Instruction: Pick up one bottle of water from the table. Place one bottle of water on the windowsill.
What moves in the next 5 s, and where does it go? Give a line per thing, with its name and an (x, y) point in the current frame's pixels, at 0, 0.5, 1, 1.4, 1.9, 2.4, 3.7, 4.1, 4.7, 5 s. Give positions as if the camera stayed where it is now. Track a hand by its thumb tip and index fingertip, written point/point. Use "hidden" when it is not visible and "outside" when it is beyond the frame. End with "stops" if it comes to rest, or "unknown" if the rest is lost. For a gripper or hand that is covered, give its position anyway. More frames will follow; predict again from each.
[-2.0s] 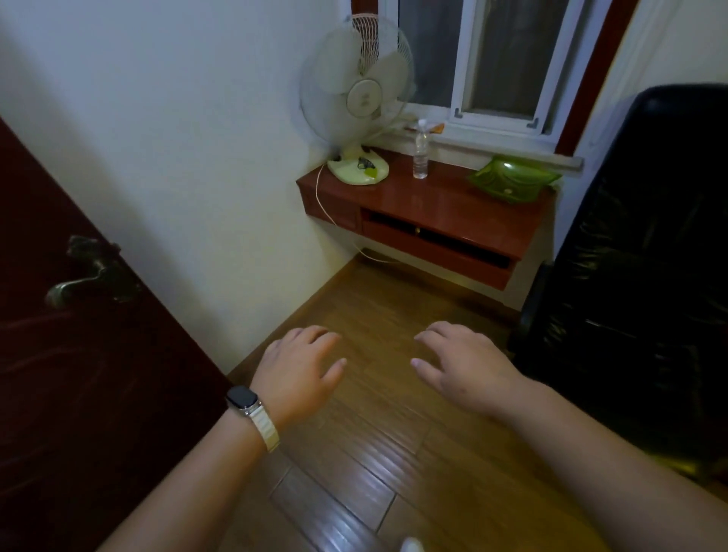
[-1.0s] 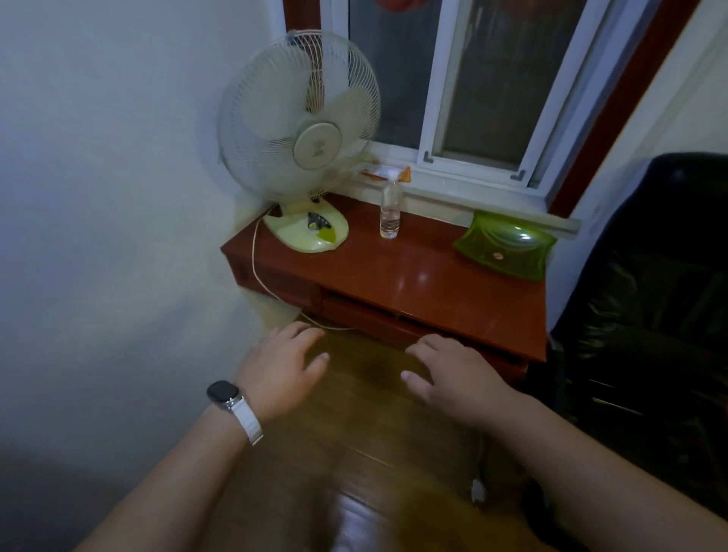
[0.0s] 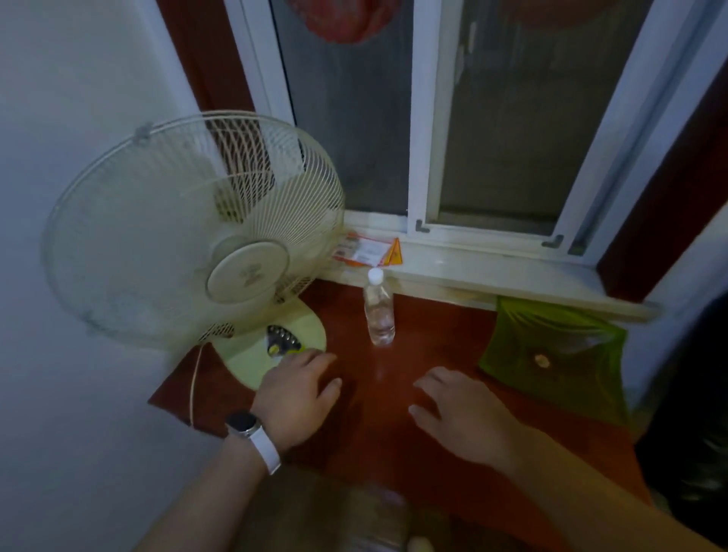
clear water bottle with white cap: (379, 310) (379, 310) (378, 309) (381, 310) (394, 303) (410, 297) outside hidden hidden hidden
left hand: (339, 378)/(335, 353) (354, 327)/(351, 317) (381, 322)/(368, 301) (385, 322)/(379, 295) (397, 311)/(391, 287) (409, 308)/(408, 265) unknown
right hand: (409, 404)/(411, 381) (401, 339)/(408, 332) (404, 325)/(402, 334) (405, 319)/(401, 331) (406, 314)/(396, 323) (425, 320)/(411, 319) unknown

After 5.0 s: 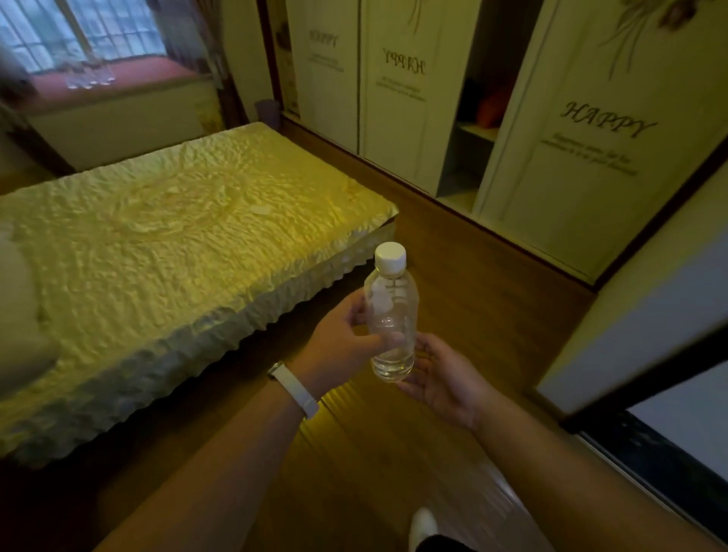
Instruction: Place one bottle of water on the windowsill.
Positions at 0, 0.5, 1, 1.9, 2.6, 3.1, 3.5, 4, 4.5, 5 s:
clear water bottle with white cap: (391, 314) (431, 208) (446, 146) (426, 88) (451, 65) (441, 58) (426, 36) (393, 36) (368, 25) (327, 24)
left hand: (402, 336)/(391, 295) (440, 219)/(433, 197) (452, 156)/(447, 138) (427, 94)/(429, 84) (455, 66)/(451, 63) (445, 58)/(440, 56) (430, 35)/(425, 36) (397, 39)/(390, 33) (373, 28)/(366, 23) (331, 26)/(324, 21)
right hand: (410, 336)/(392, 342) (438, 238)/(424, 242) (450, 174)/(438, 179) (435, 113)/(427, 118) (456, 88)/(450, 89) (446, 75)/(442, 76) (429, 56)/(425, 63) (397, 50)/(395, 52) (371, 40)/(369, 43) (331, 39)/(328, 42)

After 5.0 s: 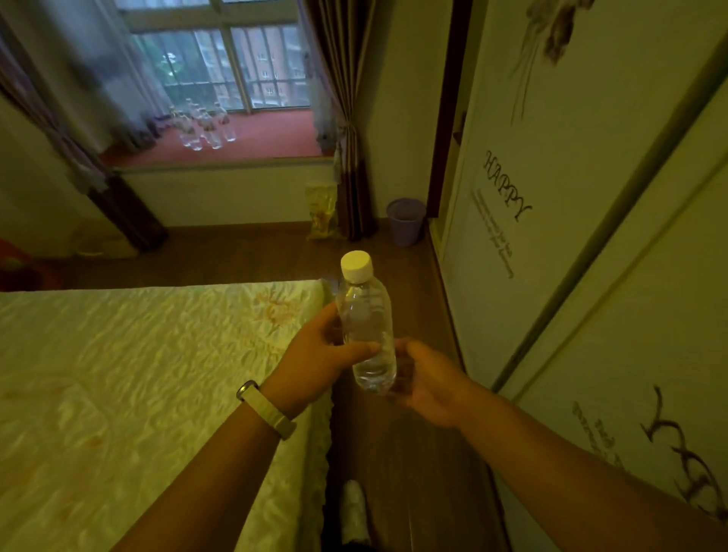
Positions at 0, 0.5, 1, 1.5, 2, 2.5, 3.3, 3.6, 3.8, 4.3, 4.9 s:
clear water bottle with white cap: (367, 323) (316, 205) (342, 156) (353, 111) (325, 97) (280, 77) (231, 64) (202, 71) (179, 77) (131, 73) (135, 87)
left hand: (376, 346)/(368, 304) (322, 216)/(320, 192) (346, 164)/(344, 147) (359, 116)/(353, 106) (328, 101)/(324, 94) (284, 79)/(280, 77) (238, 65)/(227, 63) (210, 71)/(200, 70) (187, 79)/(177, 74) (137, 73)/(129, 71) (140, 88)/(134, 85)
right hand: (394, 346)/(377, 349) (344, 231)/(334, 238) (357, 178)/(349, 183) (366, 134)/(360, 138) (337, 114)/(333, 122) (291, 95)/(289, 106) (242, 85)/(240, 89) (215, 92)/(211, 98) (193, 93)/(189, 99) (148, 87)/(146, 95) (150, 102)/(146, 106)

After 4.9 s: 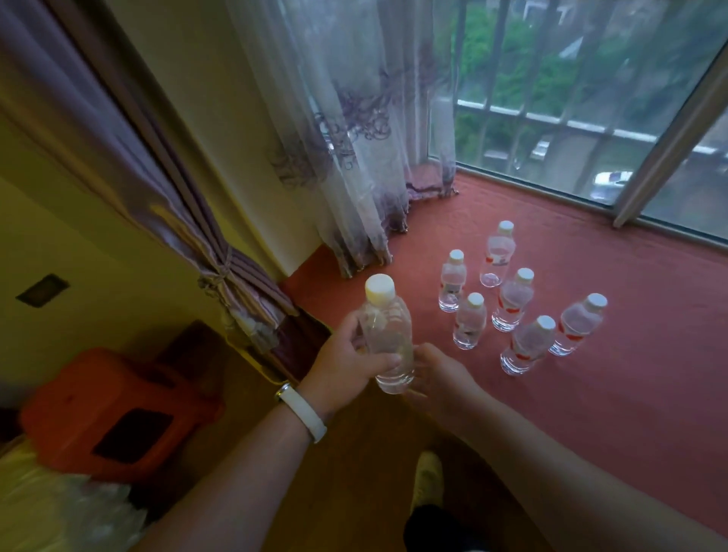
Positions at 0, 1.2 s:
clear water bottle with white cap: (387, 336) (417, 287)
left hand: (400, 362)/(385, 315) (414, 303)/(419, 281)
right hand: (410, 357)/(394, 357) (426, 307)/(417, 301)

